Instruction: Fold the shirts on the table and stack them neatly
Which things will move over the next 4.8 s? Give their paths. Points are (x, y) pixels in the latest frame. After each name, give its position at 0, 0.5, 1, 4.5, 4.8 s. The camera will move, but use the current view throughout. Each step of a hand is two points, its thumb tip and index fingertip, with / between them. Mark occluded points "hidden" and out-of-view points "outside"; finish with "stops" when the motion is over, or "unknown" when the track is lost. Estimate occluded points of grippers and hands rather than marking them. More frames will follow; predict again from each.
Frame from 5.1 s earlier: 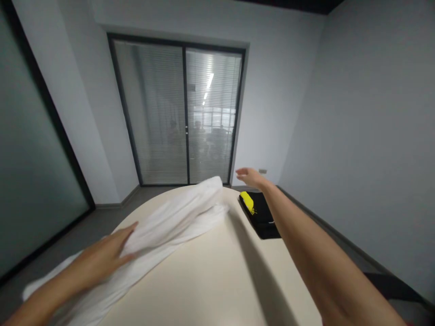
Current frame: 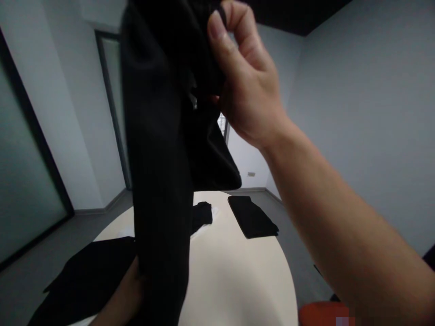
plain black shirt: (163, 154) (139, 198) (135, 237) (135, 237) hidden
black shirt with pink lettering: (253, 218) (253, 218) (244, 216) (155, 187) (134, 237)
right hand: (213, 21)/(206, 61) (216, 129)/(218, 133) (249, 209)/(252, 209) (205, 163)/(205, 153) (184, 247)/(191, 216)

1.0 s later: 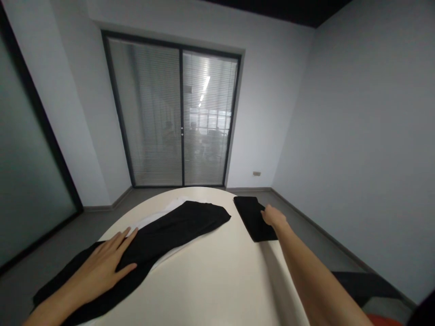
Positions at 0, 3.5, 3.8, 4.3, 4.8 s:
black shirt with pink lettering: (254, 218) (161, 189) (139, 239) (138, 223) (143, 215)
left hand: (133, 261)/(137, 230) (129, 198)/(125, 186) (136, 280)/(142, 240) (137, 247)/(141, 227) (142, 236)/(140, 220)
right hand: (258, 211)/(261, 211) (212, 163)/(213, 152) (190, 251)/(197, 217) (180, 224)/(186, 207) (202, 218)/(204, 210)

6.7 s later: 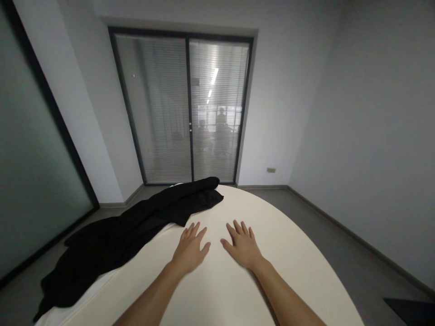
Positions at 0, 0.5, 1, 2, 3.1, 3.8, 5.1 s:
black shirt with pink lettering: (143, 222) (143, 222) (143, 222) (152, 241) (192, 259) (209, 274) (212, 247)
left hand: (208, 243)/(206, 229) (195, 232)/(194, 217) (187, 226)/(187, 211) (201, 227)/(207, 224) (208, 238)/(207, 219) (199, 235)/(196, 215) (188, 207)/(186, 202)

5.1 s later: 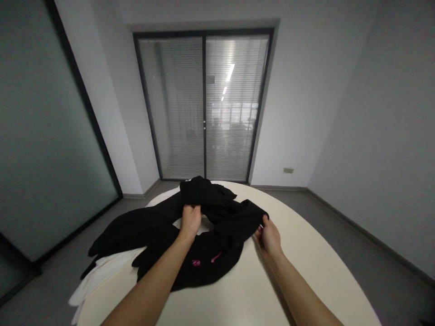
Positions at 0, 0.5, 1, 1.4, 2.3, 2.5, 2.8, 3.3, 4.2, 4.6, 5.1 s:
black shirt with pink lettering: (224, 237) (220, 235) (223, 228) (221, 241) (226, 236) (226, 238) (227, 237) (224, 226) (224, 234) (223, 237) (222, 238)
left hand: (202, 199)/(200, 195) (186, 193)/(186, 190) (197, 205)/(182, 198) (202, 206)/(205, 206) (180, 199)/(179, 199) (185, 201)/(187, 197) (190, 197)/(192, 192) (203, 199)/(196, 192) (186, 217)/(181, 216) (188, 230)/(186, 225) (168, 224)/(168, 218)
right hand: (262, 213)/(259, 212) (240, 220)/(237, 218) (255, 215)/(255, 212) (240, 224)/(247, 224) (265, 216)/(268, 217) (265, 222)/(264, 208) (265, 216)/(262, 210) (252, 197)/(251, 194) (265, 235)/(256, 223) (245, 267)/(242, 267) (259, 246)/(271, 249)

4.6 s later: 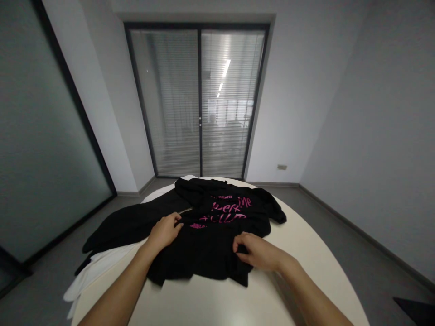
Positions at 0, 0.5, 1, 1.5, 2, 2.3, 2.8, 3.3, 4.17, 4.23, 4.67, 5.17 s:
black shirt with pink lettering: (217, 230) (216, 231) (218, 230) (220, 229) (221, 226) (221, 232) (220, 238) (223, 239) (227, 251) (227, 251) (226, 249) (225, 242)
left hand: (183, 224)/(182, 220) (164, 219)/(164, 213) (168, 209)/(170, 202) (213, 281)/(218, 251) (207, 234)/(209, 233) (207, 257)/(202, 265) (218, 290)/(225, 246) (225, 282)/(228, 257) outside outside (193, 222)/(192, 210) (183, 216)/(186, 209)
right hand: (238, 257)/(235, 257) (251, 237)/(262, 240) (259, 249)/(249, 230) (279, 234)/(269, 223) (242, 259)/(237, 251) (250, 260)/(243, 259) (246, 270)/(242, 257) (265, 226)/(271, 225) unknown

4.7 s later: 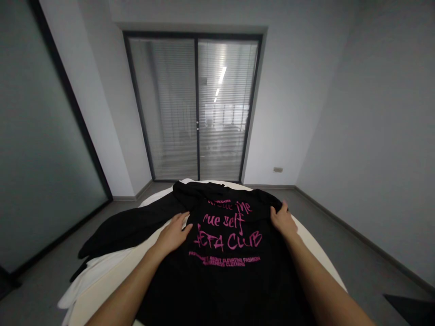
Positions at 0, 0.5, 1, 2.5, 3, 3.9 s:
left hand: (191, 223)/(190, 212) (181, 218)/(184, 211) (185, 218)/(184, 217) (176, 190)/(176, 189) (177, 194)/(179, 191) (195, 253)/(200, 242)
right hand: (271, 207)/(284, 203) (274, 195)/(286, 186) (262, 205)/(266, 197) unknown

